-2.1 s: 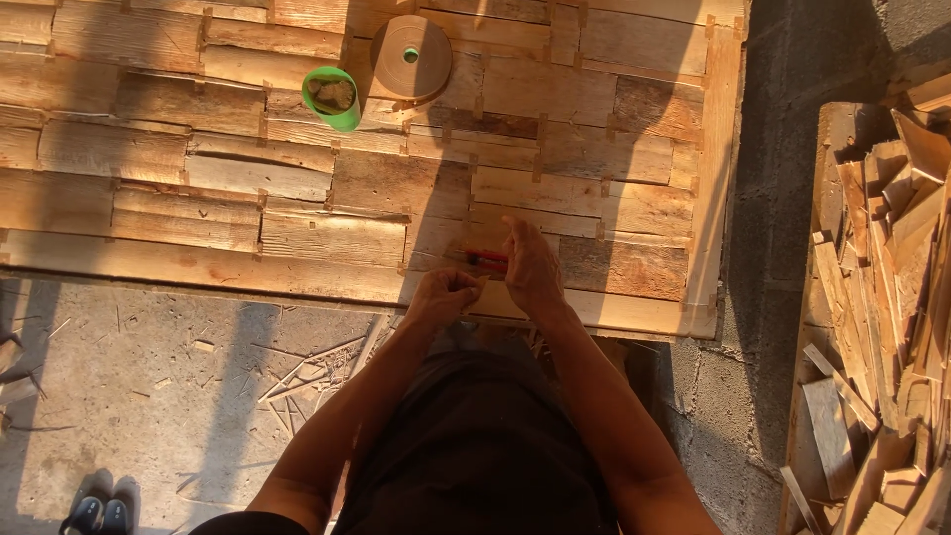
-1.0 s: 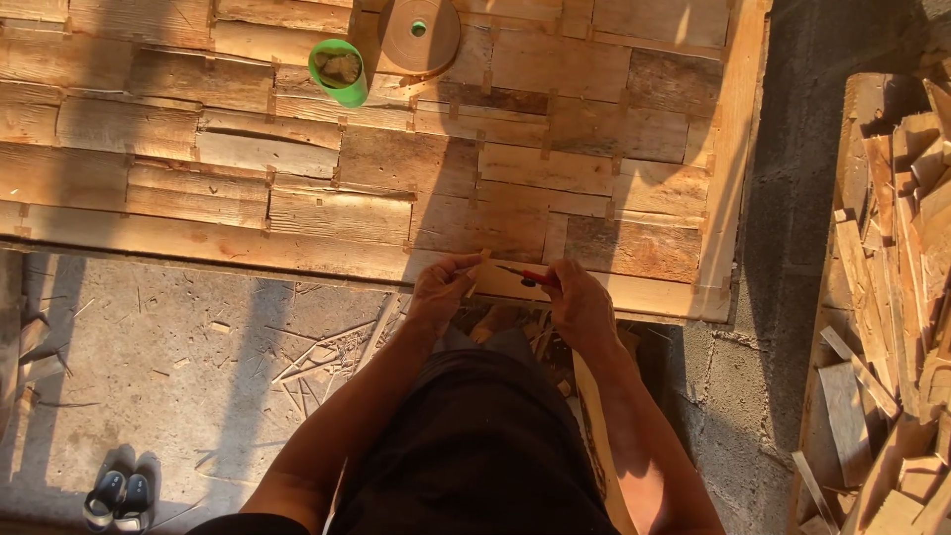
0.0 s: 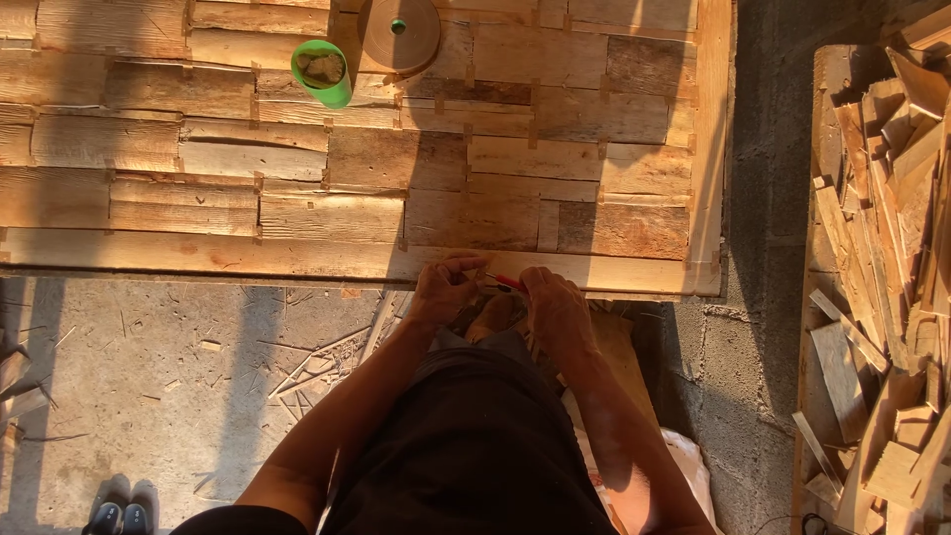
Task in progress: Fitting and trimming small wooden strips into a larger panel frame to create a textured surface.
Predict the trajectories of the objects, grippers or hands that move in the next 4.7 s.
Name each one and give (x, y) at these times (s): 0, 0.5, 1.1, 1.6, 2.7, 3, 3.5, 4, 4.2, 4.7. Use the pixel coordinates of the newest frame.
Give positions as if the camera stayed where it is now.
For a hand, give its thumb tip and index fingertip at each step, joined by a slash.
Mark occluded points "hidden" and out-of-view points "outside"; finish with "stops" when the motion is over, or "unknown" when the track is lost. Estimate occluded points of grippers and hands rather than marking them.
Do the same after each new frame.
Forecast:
red utility knife: (511, 284) (520, 291) (642, 238) (650, 237) stops
small thin wood sliver: (480, 275) (481, 270) (514, 266) (538, 260) (581, 239) (567, 245) (561, 244) stops
left hand: (483, 284)/(485, 264) (483, 281)/(488, 254) (513, 281)/(506, 230) (546, 269)/(532, 222) (525, 287)/(541, 264) (542, 303)/(539, 274) (543, 309)/(540, 282) (530, 308)/(541, 276) (528, 305)/(540, 275) (530, 308)/(537, 287)
right hand: (523, 289)/(527, 286) (537, 295)/(537, 294) (639, 239)/(654, 241) (637, 233)/(639, 233) (587, 236)/(588, 235) (571, 247)/(573, 245) (565, 243)/(562, 239) (560, 253)/(566, 242) (559, 250)/(566, 240) (561, 251)/(583, 212)

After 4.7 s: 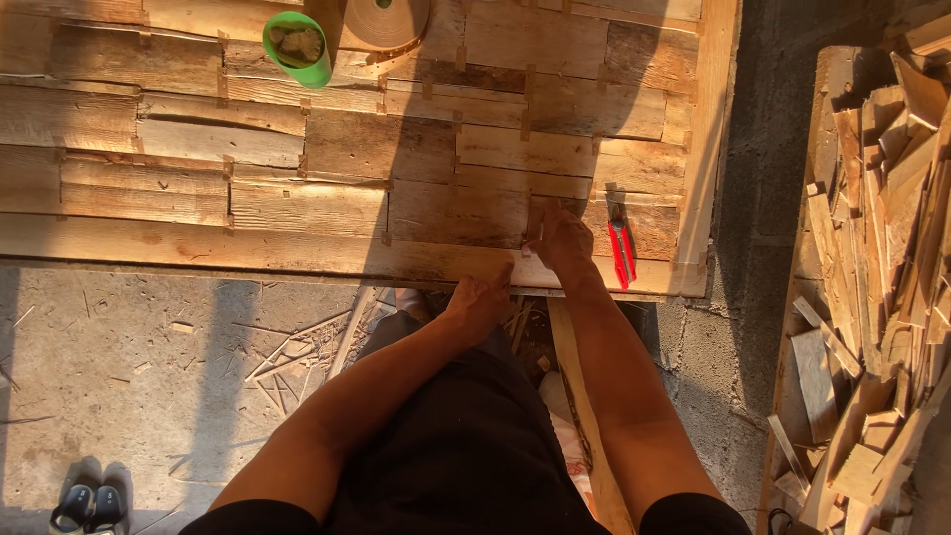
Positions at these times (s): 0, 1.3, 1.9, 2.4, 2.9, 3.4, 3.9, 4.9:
red utility knife: (621, 247) (621, 247) (621, 247) (621, 247) (621, 247) (621, 247) (621, 235) (570, 274)
small thin wood sliver: (525, 244) (537, 244) (507, 260) (499, 260) (511, 263) (519, 265) (498, 267) (498, 246)
left hand: (495, 306)/(503, 284) (488, 303)/(511, 269) (484, 256)/(484, 201) (482, 260)/(483, 205) (512, 269)/(508, 257) (519, 272)/(515, 274) (506, 277)/(505, 264) (498, 264)/(497, 243)
right hand: (528, 248)/(551, 209) (536, 263)/(548, 220) (514, 262)/(499, 268) (500, 270)/(499, 260) (523, 261)/(536, 248) (539, 256)/(557, 232) (611, 243)/(631, 230) (578, 269)/(579, 268)

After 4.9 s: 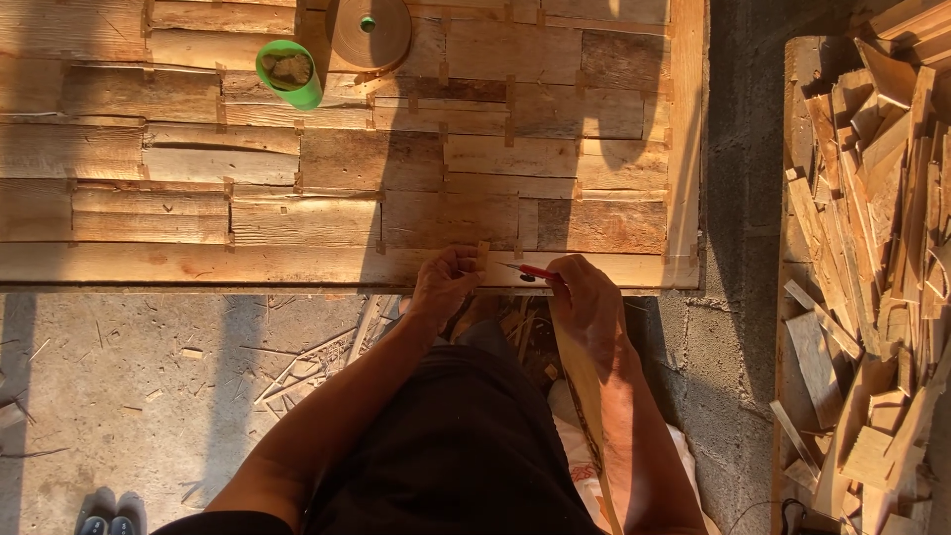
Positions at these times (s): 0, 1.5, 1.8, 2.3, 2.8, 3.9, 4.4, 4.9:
red utility knife: (541, 273) (516, 280) (516, 281) (511, 281) (524, 278) (457, 228) stops
small thin wood sliver: (481, 257) (480, 272) (480, 272) (483, 275) (476, 266) (483, 250) (559, 251) (548, 252)
left hand: (482, 274)/(481, 254) (478, 261)/(483, 265) (477, 262)/(483, 265) (483, 263)/(485, 262) (469, 256)/(475, 259) (462, 235)/(479, 264) (509, 251)/(502, 274) (531, 296)/(531, 259)
right hand: (552, 271)/(553, 269) (529, 279)/(529, 276) (536, 279)/(527, 274) (528, 284)/(524, 277) (540, 279)/(537, 275) (478, 254)/(483, 249) (564, 252)/(563, 253) (553, 247)/(553, 247)

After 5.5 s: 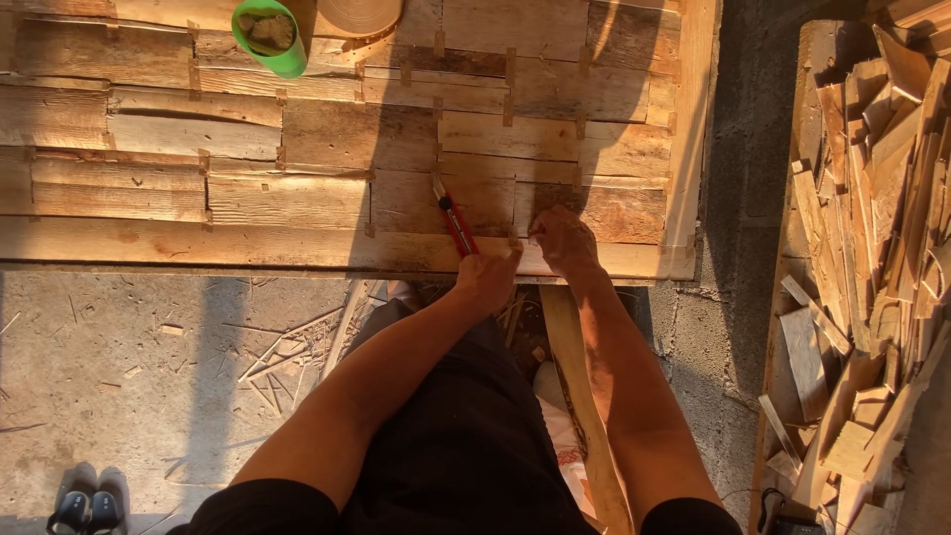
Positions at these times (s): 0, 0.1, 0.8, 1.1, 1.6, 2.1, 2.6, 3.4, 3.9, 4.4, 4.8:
small thin wood sliver: (530, 235) (530, 234) (527, 241) (528, 239) (528, 245) (509, 244) (503, 243) (527, 181) (524, 182) (513, 179) (511, 182)
left hand: (509, 280)/(517, 243) (509, 279)/(517, 243) (499, 278)/(513, 249) (498, 282)/(514, 250) (494, 290)/(515, 250) (496, 216)/(494, 187) (499, 209)/(486, 188) (513, 239)/(516, 225) (514, 242)/(517, 229) (519, 234)/(519, 217) (518, 240)/(516, 216)
right hand: (533, 238)/(538, 235) (531, 238)/(537, 234) (528, 247)/(550, 215) (527, 234)/(551, 218) (537, 262)/(544, 221) (515, 245)/(510, 242) (510, 256)/(510, 251) (530, 185)/(533, 180) (521, 185)/(526, 185) (523, 180)/(519, 178) (524, 168)/(526, 155)

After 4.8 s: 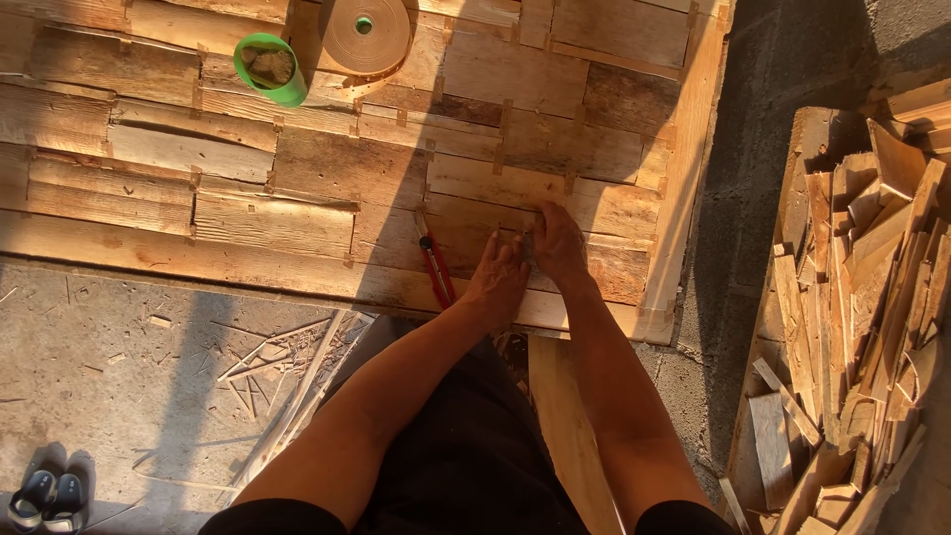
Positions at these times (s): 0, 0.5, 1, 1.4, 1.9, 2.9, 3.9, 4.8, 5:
red utility knife: (434, 263) (434, 263) (434, 263) (434, 263) (430, 259) (427, 183) (370, 108) (325, 160) (334, 181)
strip of brown paper tape: hidden hidden hidden hidden (370, 76) (394, 84) (377, 117) (347, 148) (356, 151)
left hand: (515, 288)/(518, 262) (517, 297)/(512, 267) (509, 291)/(513, 263) (389, 280)/(389, 265) (366, 102)/(366, 87) (403, 92)/(405, 89) (389, 119)/(396, 98) (350, 139)/(358, 126) (346, 139)/(354, 132)
right hand: (531, 217)/(535, 204) (520, 216)/(542, 211) (522, 242)/(538, 205) (501, 235)/(511, 217) (445, 276)/(457, 246) (461, 214)/(471, 197) (429, 134)/(425, 123) (349, 180)/(356, 173) (339, 177)/(341, 174)

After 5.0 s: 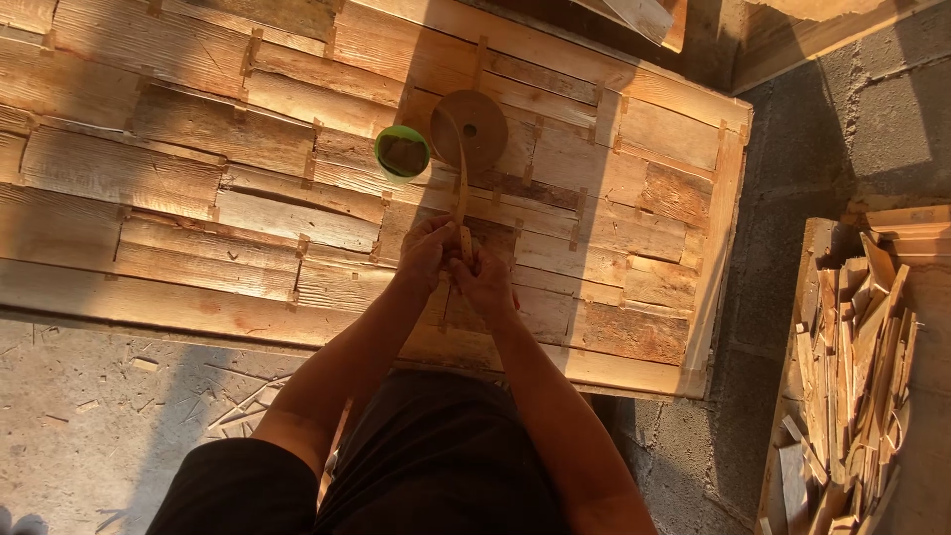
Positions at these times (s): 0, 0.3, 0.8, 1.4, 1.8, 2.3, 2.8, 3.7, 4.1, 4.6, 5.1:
strip of brown paper tape: (464, 238) (456, 235) (466, 231) (469, 227) (450, 214) (422, 150) (415, 144) (410, 138) (419, 151) (415, 146) (400, 143)
left hand: (452, 225)/(453, 218) (450, 231)/(449, 222) (455, 230)/(455, 230) (464, 221)/(472, 229) (444, 212)/(445, 205) (401, 137)/(397, 129) (423, 148)/(372, 144) (379, 134)/(368, 145) (406, 139)/(395, 128) (408, 137)/(399, 118) (390, 123)/(379, 109)
right hand: (452, 260)/(450, 256) (456, 257)/(456, 258) (477, 252)/(475, 250) (480, 247)/(473, 246) (456, 217)/(454, 215) (433, 156)/(436, 151) (424, 150)/(446, 135) (431, 146)/(449, 144) (439, 152)/(452, 145) (432, 198)/(416, 138) (435, 204)/(424, 152)

